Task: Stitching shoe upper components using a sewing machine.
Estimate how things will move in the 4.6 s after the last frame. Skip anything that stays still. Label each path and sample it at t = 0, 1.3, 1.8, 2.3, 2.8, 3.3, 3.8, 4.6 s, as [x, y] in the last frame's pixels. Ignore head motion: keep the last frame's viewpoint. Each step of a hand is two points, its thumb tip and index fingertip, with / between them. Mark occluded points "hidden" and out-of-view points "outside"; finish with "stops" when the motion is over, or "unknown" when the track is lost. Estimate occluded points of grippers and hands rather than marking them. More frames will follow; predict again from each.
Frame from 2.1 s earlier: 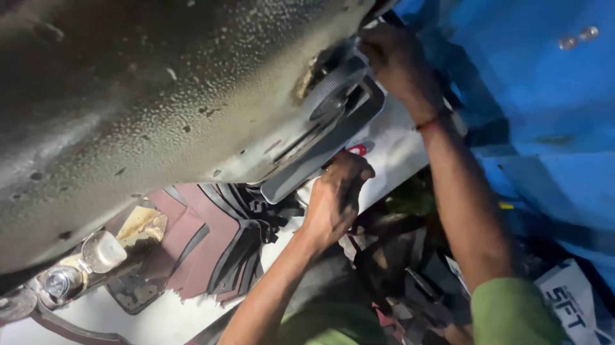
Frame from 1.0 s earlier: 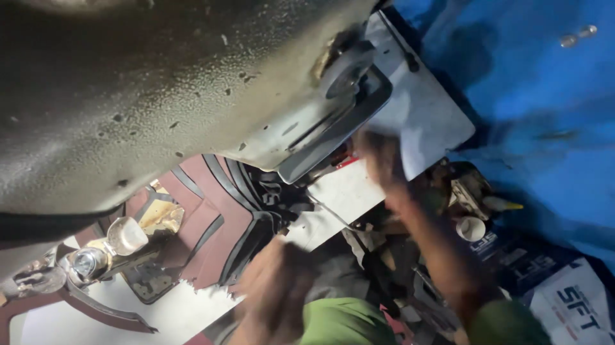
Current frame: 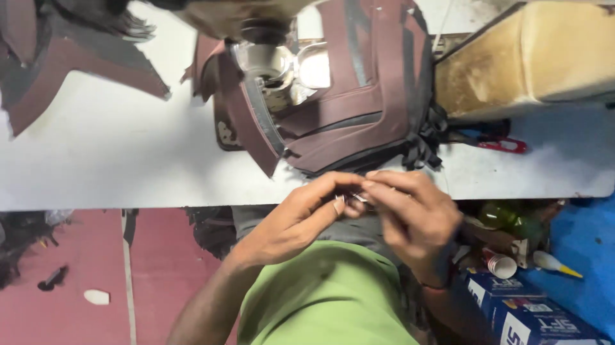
small metal bobbin: [352, 200] [229, 205] [196, 221] [186, 225] [192, 228] [254, 217] [297, 212] [304, 216]
left hand: [344, 205]/[366, 192] [227, 200]/[233, 191] [182, 217]/[189, 212] [167, 226]/[177, 218] [176, 226]/[181, 220] [264, 217]/[264, 205] [301, 220]/[296, 195] [306, 223]/[300, 201]
right hand: [375, 197]/[369, 183] [373, 176]/[374, 175] [399, 159]/[406, 163] [484, 143]/[491, 147] outside unknown

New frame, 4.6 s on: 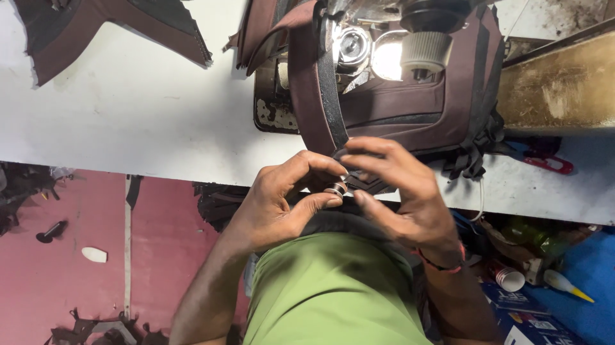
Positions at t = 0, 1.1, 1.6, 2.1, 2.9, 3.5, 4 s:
small metal bobbin: [336, 190] [266, 164] [261, 161] [303, 181] [323, 188] [273, 162] [261, 161]
left hand: [335, 198]/[339, 174] [271, 165]/[280, 155] [273, 160]/[277, 154] [306, 184]/[301, 157] [324, 198]/[324, 167] [281, 170]/[283, 155] [262, 162]/[261, 153]
right hand: [360, 190]/[352, 162] [422, 175]/[419, 173] [451, 190]/[449, 179] [468, 169]/[474, 164] [341, 191]/[334, 174] [486, 217]/[478, 215] [554, 209]/[541, 210]

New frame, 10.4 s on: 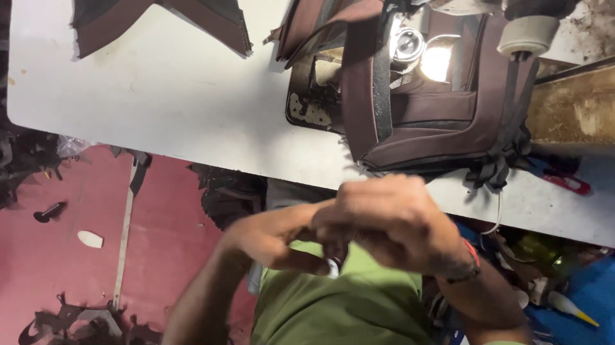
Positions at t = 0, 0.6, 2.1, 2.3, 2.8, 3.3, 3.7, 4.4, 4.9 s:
small metal bobbin: [333, 265] hidden [458, 162] [453, 177] [396, 212] [386, 212] [384, 208] [379, 202] [373, 191]
left hand: [324, 270]/[349, 238] [244, 204]/[240, 165] [361, 200]/[364, 188] [356, 205]/[361, 187] [383, 220]/[391, 199] [374, 220]/[377, 197] [373, 220]/[376, 196] [368, 219]/[378, 201] [366, 208]/[374, 190]
right hand: [331, 228]/[323, 215] [472, 158]/[477, 142] [465, 175]/[455, 152] [456, 187]/[454, 166] [403, 221]/[405, 194] [393, 219]/[396, 192] [418, 204]/[403, 184] [406, 226]/[398, 207] [392, 235]/[381, 215]

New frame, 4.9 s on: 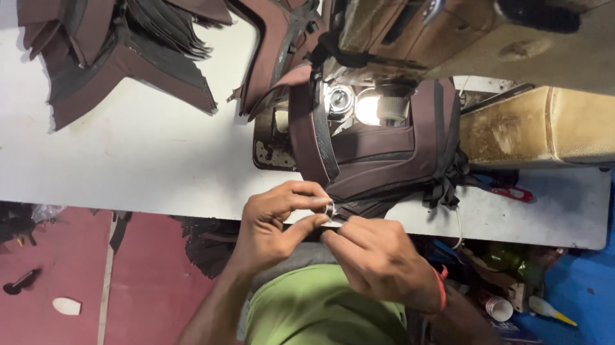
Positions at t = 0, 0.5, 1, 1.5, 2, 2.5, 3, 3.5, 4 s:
small metal bobbin: [329, 210] [343, 235] [328, 207] [334, 217] [331, 214] [333, 193] [335, 170] [330, 101] hidden
maroon shoe upper with black trim: [308, 127] [308, 127] [308, 127] [308, 127] [308, 127] [308, 127] [308, 127] [308, 127] [304, 113]
left hand: [325, 226]/[329, 209] [334, 241]/[337, 225] [323, 223]/[327, 208] [326, 229]/[329, 214] [327, 227]/[320, 212] [340, 245]/[337, 241] [313, 213]/[309, 206] [300, 178]/[298, 168] [336, 137]/[338, 95]
right hand: [349, 246]/[337, 230] [355, 229]/[349, 216] [350, 252]/[336, 237] [352, 242]/[341, 229] [346, 237]/[350, 237] [348, 230]/[336, 218] [347, 179]/[349, 164] [352, 116]/[335, 101] [351, 115]/[347, 96]

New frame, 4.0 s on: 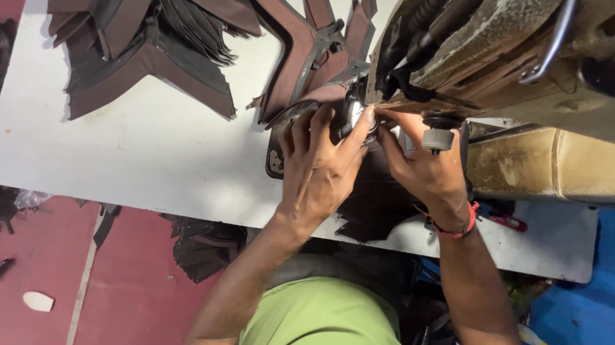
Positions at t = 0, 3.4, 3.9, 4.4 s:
maroon shoe upper with black trim: [332, 125] [345, 139] [345, 138] [338, 143]
left hand: [362, 150]/[372, 111] [356, 120]/[358, 84] [357, 123]/[360, 83] [343, 132]/[337, 115]

